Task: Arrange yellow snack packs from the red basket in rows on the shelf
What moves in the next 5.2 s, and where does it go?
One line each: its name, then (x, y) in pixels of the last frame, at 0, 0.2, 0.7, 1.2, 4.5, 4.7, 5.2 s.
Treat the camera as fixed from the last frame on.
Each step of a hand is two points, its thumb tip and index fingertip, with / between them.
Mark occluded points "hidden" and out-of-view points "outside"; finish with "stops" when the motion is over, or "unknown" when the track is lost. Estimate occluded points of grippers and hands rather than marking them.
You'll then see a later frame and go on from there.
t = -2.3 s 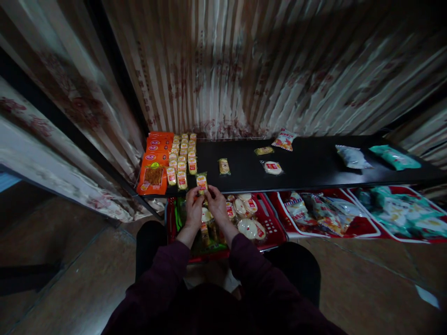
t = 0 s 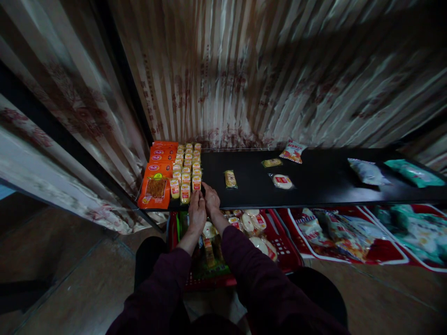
left hand: (202, 198)/(203, 191) (203, 198)/(203, 191) (204, 199)/(203, 190) (206, 211)/(208, 200) (203, 252)/(202, 249) (204, 252)/(203, 247) (205, 252)/(204, 245)
right hand: (203, 193)/(200, 184) (202, 193)/(200, 184) (201, 191)/(200, 182) (207, 200)/(204, 195) unknown

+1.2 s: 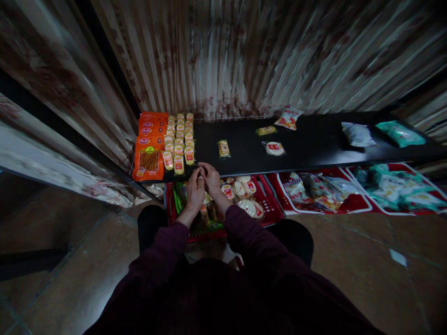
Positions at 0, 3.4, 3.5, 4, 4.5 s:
left hand: (201, 178)/(202, 168) (200, 214)/(199, 212) (201, 214)/(200, 211) (201, 214)/(200, 208) (203, 212)/(202, 206)

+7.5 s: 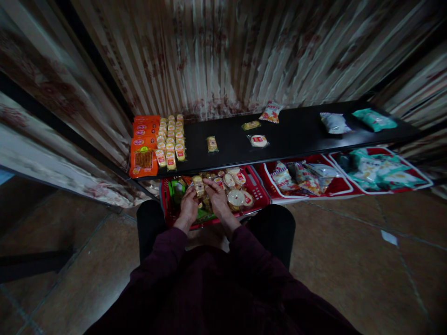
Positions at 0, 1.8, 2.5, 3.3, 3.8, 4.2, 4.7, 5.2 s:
yellow snack pack with red label: (198, 186) (187, 184) (190, 184) (198, 185) (199, 184) (201, 184) (202, 182) (197, 175)
left hand: (197, 191)/(197, 187) (196, 192)/(194, 188) (193, 194)/(193, 190) (197, 199)/(196, 187) (200, 200)/(197, 187) (199, 200)/(197, 185) (197, 198)/(199, 187) (193, 190)/(196, 183)
right hand: (205, 186)/(204, 181) (198, 192)/(189, 183) (191, 191)/(192, 190) (201, 192)/(199, 184) (201, 187)/(197, 187) (199, 188)/(195, 189) (201, 189)/(201, 185) (196, 183)/(195, 179)

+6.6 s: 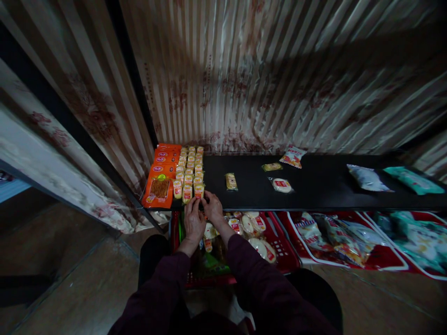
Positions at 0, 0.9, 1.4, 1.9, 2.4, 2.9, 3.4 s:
yellow snack pack with red label: (199, 192) (198, 189) (196, 181) stops
left hand: (197, 213)/(201, 200) (199, 206)/(202, 193) (201, 204)/(205, 188) (202, 200)/(203, 186) (201, 198)/(202, 185) (203, 199)/(203, 186) (201, 205)/(205, 191)
right hand: (202, 199)/(201, 193) (203, 198)/(202, 191) (210, 183)/(209, 179) (203, 163)/(203, 161) (204, 163)/(202, 160) (207, 161)/(206, 159) (221, 181)/(214, 177)

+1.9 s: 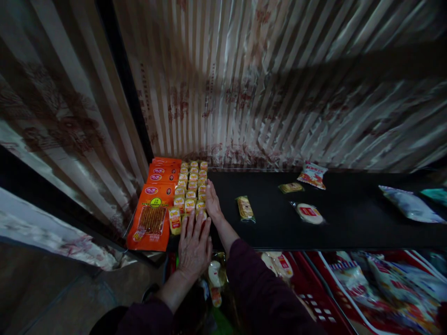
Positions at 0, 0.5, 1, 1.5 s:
left hand: (210, 238)/(210, 218) (208, 236)/(209, 217) (211, 238)/(211, 219) (208, 247)/(214, 227)
right hand: (209, 185)/(208, 180) (210, 185)/(206, 180) (214, 182)/(211, 178) (235, 214)/(224, 204)

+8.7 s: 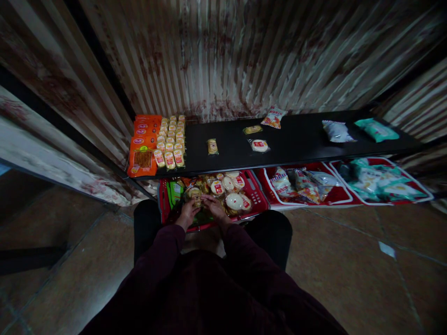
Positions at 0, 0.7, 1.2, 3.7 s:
yellow snack pack with red label: (196, 200) (196, 201) (195, 202) (203, 192)

